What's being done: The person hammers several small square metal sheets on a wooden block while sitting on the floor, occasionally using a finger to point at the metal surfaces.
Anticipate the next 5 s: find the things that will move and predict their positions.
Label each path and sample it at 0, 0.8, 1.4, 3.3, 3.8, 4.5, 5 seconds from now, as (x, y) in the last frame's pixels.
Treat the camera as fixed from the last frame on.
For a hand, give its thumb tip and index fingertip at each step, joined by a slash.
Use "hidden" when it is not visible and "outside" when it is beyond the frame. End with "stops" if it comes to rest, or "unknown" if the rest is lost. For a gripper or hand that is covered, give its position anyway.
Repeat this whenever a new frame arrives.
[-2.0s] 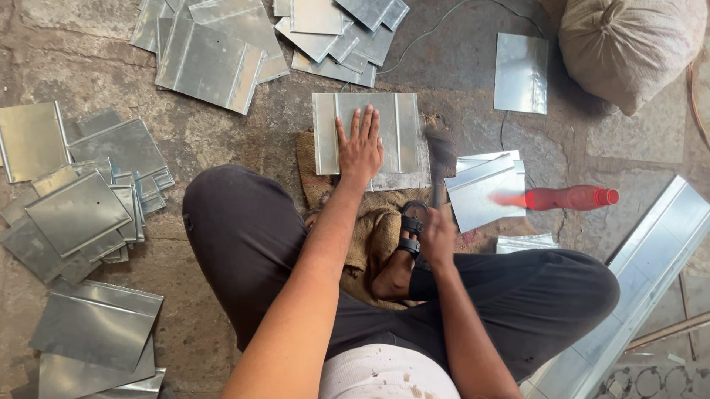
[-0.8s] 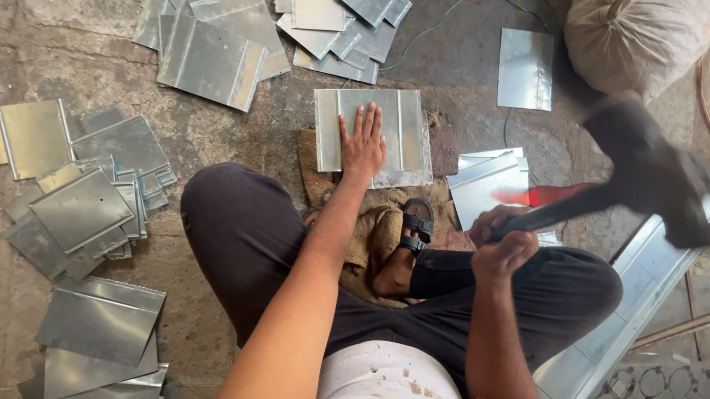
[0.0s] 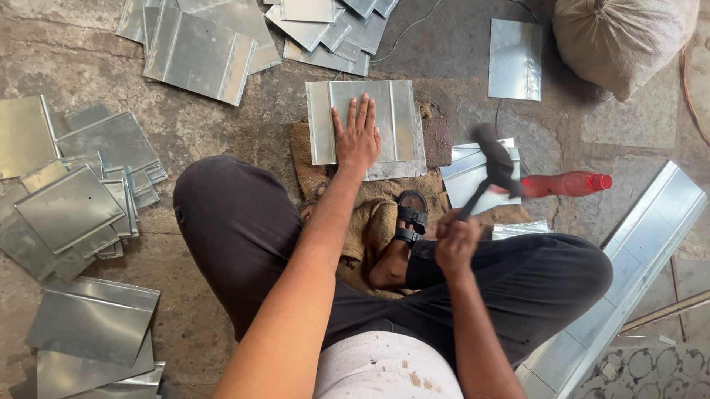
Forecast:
metal hammer: (486, 185) (389, 177) (417, 170) (418, 148) (618, 159) (601, 173) (574, 100)
ridged square metal sheet: (362, 122) (351, 118) (350, 131) (360, 131) (364, 140) (366, 143) (367, 146)
left hand: (375, 126)/(371, 96) (356, 134)/(326, 96) (342, 154)/(323, 114) (351, 155)/(315, 107) (354, 167)/(322, 122) (353, 170)/(324, 124) (354, 173)/(324, 126)
right hand: (464, 225)/(446, 229) (395, 208)/(401, 208) (418, 205)/(408, 217) (431, 172)/(429, 175) (508, 188)/(485, 178) (501, 197)/(478, 187) (496, 179)/(475, 172)

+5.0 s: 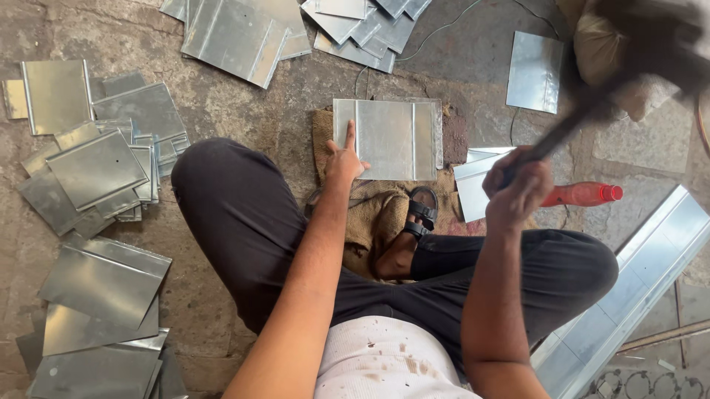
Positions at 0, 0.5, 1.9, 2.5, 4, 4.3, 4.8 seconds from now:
metal hammer: (593, 102) (472, 111) (467, 98) (455, 99) (493, 144) (420, 145) (423, 151)
ridged square metal sheet: (384, 140) (384, 140) (388, 140) (385, 142) (385, 131) (379, 130) (378, 126)
left hand: (368, 166)/(344, 117) (370, 166)/(346, 116) (375, 167)/(350, 118) (371, 165)/(344, 116) (366, 152)/(336, 113) (363, 150)/(334, 113) (363, 147)/(331, 110)
right hand: (510, 174)/(490, 168) (475, 160)/(458, 174) (469, 155)/(452, 166) (460, 144)/(448, 159) (464, 186)/(445, 194) (427, 185)/(419, 200) (429, 190)/(421, 205)

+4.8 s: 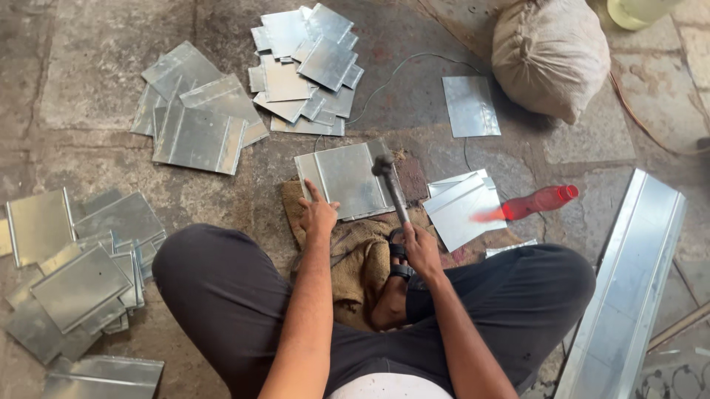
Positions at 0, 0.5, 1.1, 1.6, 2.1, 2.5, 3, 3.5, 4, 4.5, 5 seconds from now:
metal hammer: (393, 193) (396, 189) (403, 193) (413, 196) (414, 199) (453, 202) (425, 205) (415, 204) (412, 206) (422, 201) (402, 212)
ridged square metal sheet: (347, 181) (348, 176) (350, 176) (350, 174) (348, 174) (372, 187) (345, 185) (356, 188) (346, 187) (339, 185) (340, 186)
left hand: (338, 203)/(301, 177) (334, 193)/(298, 170) (336, 194)/(302, 162) (333, 191)/(301, 159) (330, 193)/(297, 161) (365, 210)/(349, 177) (317, 198)/(287, 177) (348, 195)/(329, 157) (330, 193)/(314, 153) (341, 200)/(306, 159) (354, 182)/(351, 160)
right hand: (408, 227)/(406, 243) (409, 223)/(407, 238) (415, 230)/(411, 246) (422, 236)/(416, 251) (426, 233)/(416, 247) (445, 219)/(439, 233) (411, 229)/(415, 240) (402, 229)/(406, 241) (402, 233)/(412, 230) (419, 226)/(424, 227) (410, 237)/(407, 256)

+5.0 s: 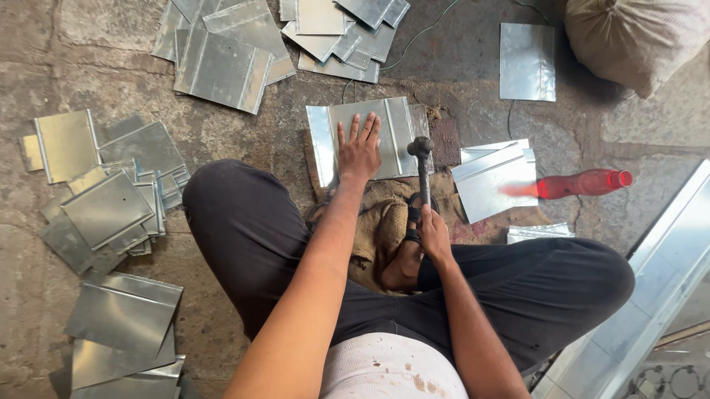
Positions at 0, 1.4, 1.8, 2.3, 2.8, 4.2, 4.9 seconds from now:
metal hammer: (424, 177) (437, 192) (650, 219) (461, 146) (420, 176) (416, 162) (438, 150)
right hand: (427, 204)/(422, 223) (436, 216)/(438, 227) (540, 243)/(513, 225) (469, 193)/(458, 211) (437, 196)/(430, 214) (428, 187)/(427, 206) (443, 176)/(440, 190)

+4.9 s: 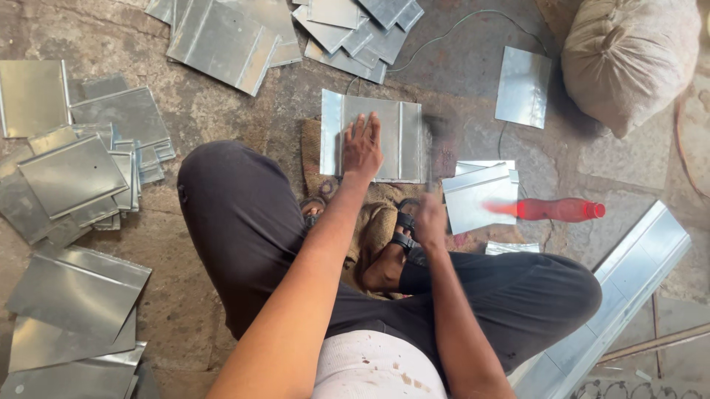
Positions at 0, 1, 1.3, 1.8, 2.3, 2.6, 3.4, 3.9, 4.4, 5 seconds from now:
metal hammer: (434, 162) (410, 165) (482, 117) (442, 146) (559, 185) (465, 118) (484, 106) (444, 136) (425, 167) (447, 155)
ridged square metal sheet: (371, 136) (372, 150) (375, 150) stops
left hand: (374, 140)/(377, 110) (379, 123)/(368, 95) (378, 130)/(370, 102) (381, 142)/(373, 113) stops
right hand: (436, 188)/(430, 201) (424, 194)/(419, 205) (469, 196)/(453, 208) (447, 182)/(437, 200) (495, 200)/(475, 197) (464, 172)/(450, 187) (459, 171)/(444, 184) (446, 185)/(437, 200) (436, 192)/(432, 211) (452, 190)/(436, 206)

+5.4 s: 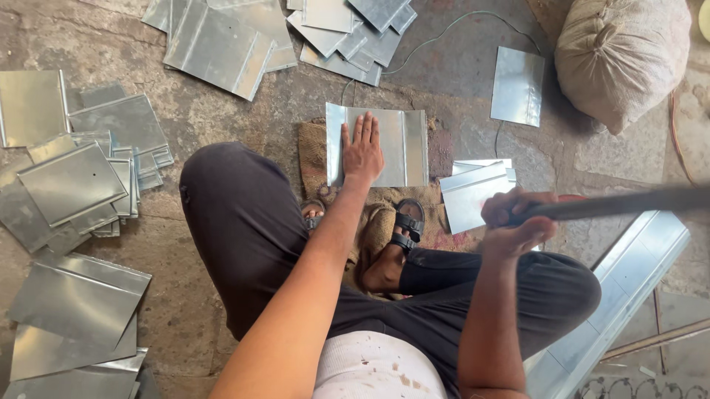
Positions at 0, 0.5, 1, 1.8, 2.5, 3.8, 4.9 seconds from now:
metal hammer: (638, 203) (497, 130) (414, 176) (445, 161) (460, 163) (427, 181) (416, 167)
ridged square metal sheet: (376, 146) (377, 145) (376, 145) (375, 138) stops
left hand: (379, 142)/(376, 112) (380, 140)/(375, 111) (379, 148)/(375, 118) (378, 138)/(375, 109) (378, 137)/(375, 108) stops
right hand: (521, 226)/(501, 213) (476, 205)/(462, 212) (435, 201)/(425, 214) (453, 204)/(440, 221) (460, 215)/(448, 226) (432, 227)/(422, 242) (431, 194)/(422, 213)

